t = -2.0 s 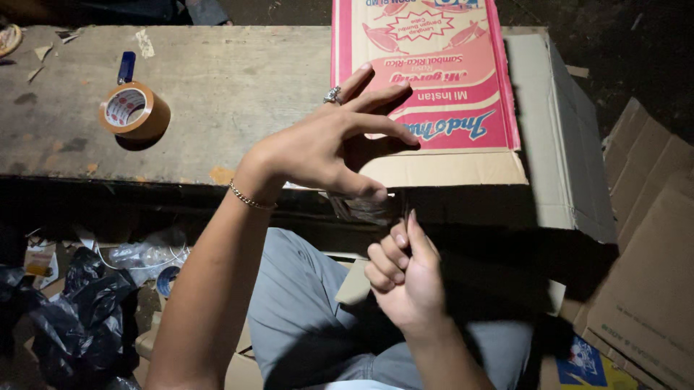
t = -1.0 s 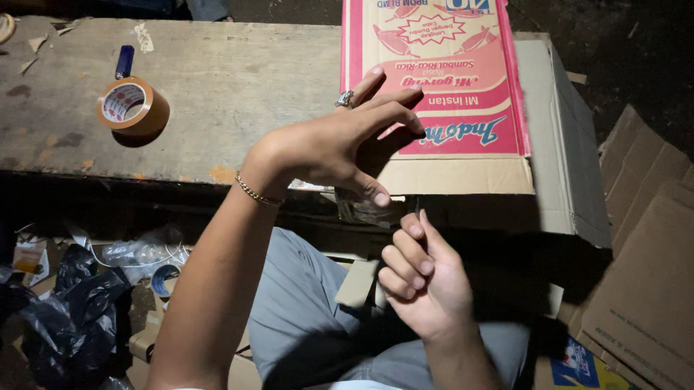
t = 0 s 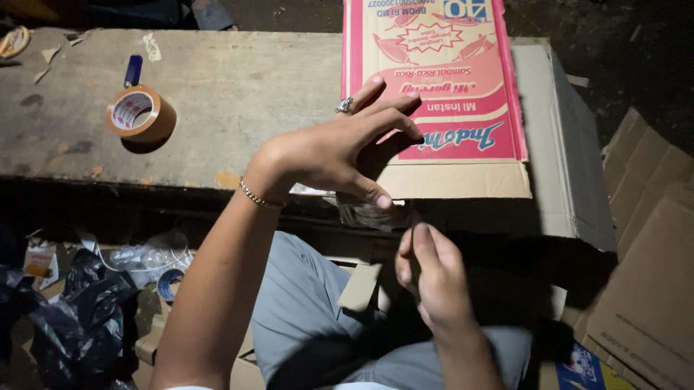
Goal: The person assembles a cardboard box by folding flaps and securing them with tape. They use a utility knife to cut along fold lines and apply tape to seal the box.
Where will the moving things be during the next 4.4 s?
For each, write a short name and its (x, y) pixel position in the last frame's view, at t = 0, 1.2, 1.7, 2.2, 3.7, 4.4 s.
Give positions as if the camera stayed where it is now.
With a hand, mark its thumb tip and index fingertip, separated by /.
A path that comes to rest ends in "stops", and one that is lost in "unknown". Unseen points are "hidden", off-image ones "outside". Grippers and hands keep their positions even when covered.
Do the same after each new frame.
flattened Indomie cardboard sheet: (466, 119) (456, 109) (453, 111) (454, 111) (463, 109) (465, 102)
utility knife blade: (415, 218) (437, 210) (434, 193) (431, 191) (428, 200) (464, 246)
left hand: (385, 215)/(418, 141) (398, 214)/(427, 138) (394, 213)/(425, 136) (396, 210)/(426, 137) (395, 208)/(422, 136) (394, 218)/(424, 110)
right hand: (424, 229)/(407, 250) (447, 241)/(449, 208) (445, 205)/(434, 184) (449, 202)/(430, 189) (422, 215)/(433, 208) (459, 260)/(472, 253)

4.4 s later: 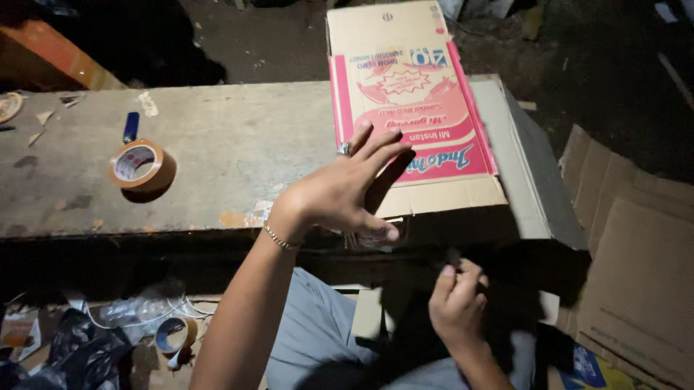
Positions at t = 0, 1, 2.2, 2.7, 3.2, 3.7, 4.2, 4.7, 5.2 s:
flattened Indomie cardboard sheet: (439, 135) (405, 172) (406, 163) (413, 153) (374, 177) (300, 200) (297, 208) (300, 212) (315, 221)
utility knife blade: (453, 260) (521, 249) (577, 187) (576, 149) (571, 180) (495, 230) (390, 300) (477, 203) (477, 192)
taped Pocari Sweat box: (374, 238) (374, 238) (367, 130) (379, 135) (380, 134) (404, 139) (408, 159) (408, 159) (419, 131)
left hand: (392, 238)/(406, 145) (211, 238)/(214, 240) (236, 262)/(248, 262) (270, 290)/(275, 281) (239, 304)/(243, 297) (219, 318)/(225, 315) (242, 286)/(238, 275) (255, 297)/(251, 286) (284, 317)/(277, 309)
right hand: (451, 273)/(461, 266) (538, 246)/(540, 245) (583, 174)/(575, 161) (583, 135)/(572, 127) (584, 172)/(572, 174) (594, 261)/(587, 266) (396, 316)/(392, 304) (482, 224)/(475, 228) (478, 197)/(479, 195)

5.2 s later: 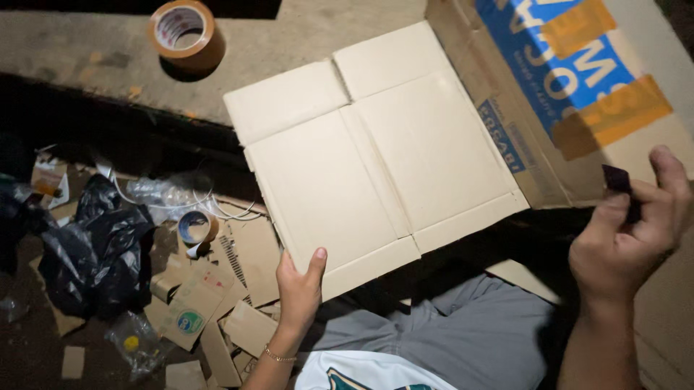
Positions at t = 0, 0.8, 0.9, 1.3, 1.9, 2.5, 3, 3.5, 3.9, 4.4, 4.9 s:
flattened Indomie cardboard sheet: (380, 157) (378, 164) (377, 168) (380, 173) (382, 175) (380, 172) (375, 172) (375, 174) (374, 173) (375, 172) (381, 167)
utility knife blade: (619, 184) (407, 288) (402, 288) (392, 285) (391, 283) (377, 270) (376, 264) (372, 261) (374, 264) (404, 299) (394, 265)
taped Pocari Sweat box: (564, 81) (539, 116) stops
left hand: (322, 249)/(314, 237) (319, 248)/(315, 236) (320, 246)/(310, 233) (354, 271)/(265, 238) (356, 267)/(295, 220) (355, 268)/(297, 222) (357, 267)/(299, 222) (359, 269)/(301, 223) (359, 265)/(300, 222) (355, 262)/(300, 220) (331, 213)/(318, 178)
right hand: (619, 192)/(619, 189) (416, 304)/(417, 274) (409, 307)/(409, 283) (398, 303)/(401, 282) (403, 299)/(399, 278) (390, 290)/(385, 271) (392, 287)/(384, 265) (388, 283)/(379, 261) (389, 281)/(382, 264) (423, 337)/(406, 310) (406, 277)/(402, 256)

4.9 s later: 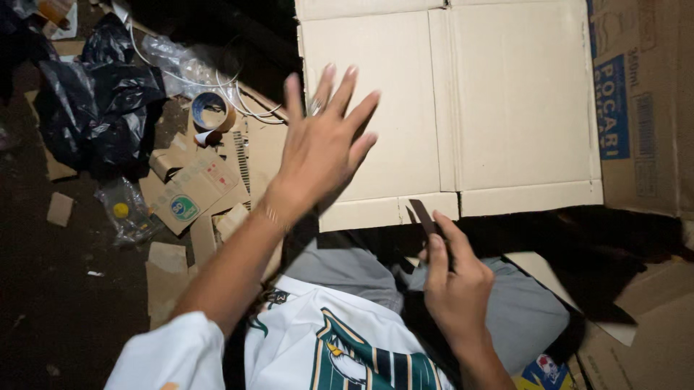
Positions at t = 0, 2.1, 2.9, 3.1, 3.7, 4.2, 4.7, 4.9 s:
flattened Indomie cardboard sheet: (450, 103) hidden (459, 83) (459, 83) (459, 86) (461, 84) (461, 85) (441, 86)
utility knife blade: (424, 219) (394, 107) (389, 54) (388, 45) (394, 30) (388, 26) (388, 22) (398, 13)
right hand: (434, 236)/(437, 212) (393, 125)/(400, 126) (389, 72)/(395, 74) (388, 63)/(395, 65) (399, 47)/(407, 39) (391, 41)/(395, 20) (408, 39)/(393, 17) (420, 12)/(402, 2)

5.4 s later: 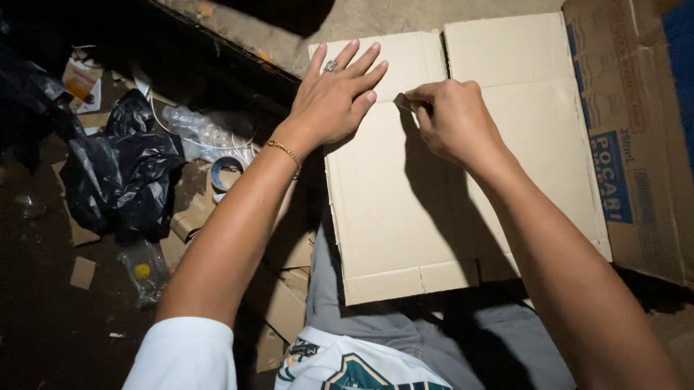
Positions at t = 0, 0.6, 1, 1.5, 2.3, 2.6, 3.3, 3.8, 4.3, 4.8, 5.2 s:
utility knife blade: (403, 102) (402, 107) (405, 125) (407, 139) (409, 169) (411, 184) (414, 221) (416, 223) (416, 230) (417, 239) (420, 252)
left hand: (371, 95)/(385, 64) (372, 92)/(391, 68) (373, 90)/(392, 68) (372, 90)/(390, 67) (387, 120)/(388, 65) (392, 135)/(388, 66) (387, 130)/(385, 61) (437, 161)/(432, 98) (439, 167)/(436, 98) unknown
right hand: (420, 104)/(410, 96) (415, 114)/(403, 109) (416, 131)/(407, 124) (416, 144)/(410, 137) (417, 178)/(412, 169) (420, 196)/(414, 185) (422, 237)/(419, 221) (423, 235)/(419, 221) (427, 253)/(421, 229) (425, 256)/(421, 236) (430, 274)/(424, 255)

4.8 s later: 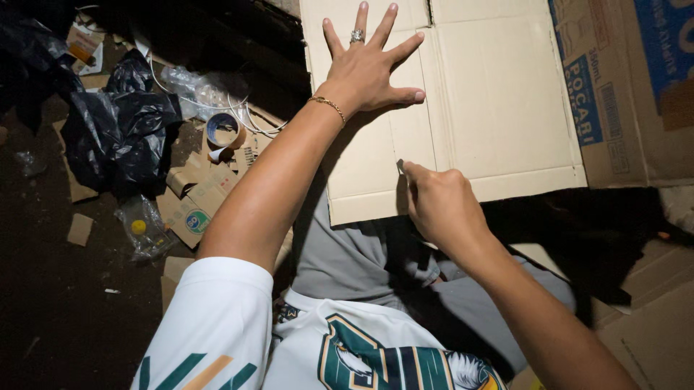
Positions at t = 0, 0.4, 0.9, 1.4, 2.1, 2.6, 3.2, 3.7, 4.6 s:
flattened Indomie cardboard sheet: (444, 94) (443, 95) (443, 91) (433, 98) (462, 92) (454, 96) (445, 95) stops
utility knife blade: (401, 168) (404, 181) (408, 238) (477, 107) (434, 41) (416, 31) (397, 15) (394, 44) outside
right hand: (408, 183)/(405, 166) (413, 200)/(408, 185) (418, 246)/(411, 234) (479, 115)/(459, 126) (437, 46)/(422, 47) (420, 36)/(409, 47) (409, 14)/(400, 22) (410, 42)/(404, 51) outside

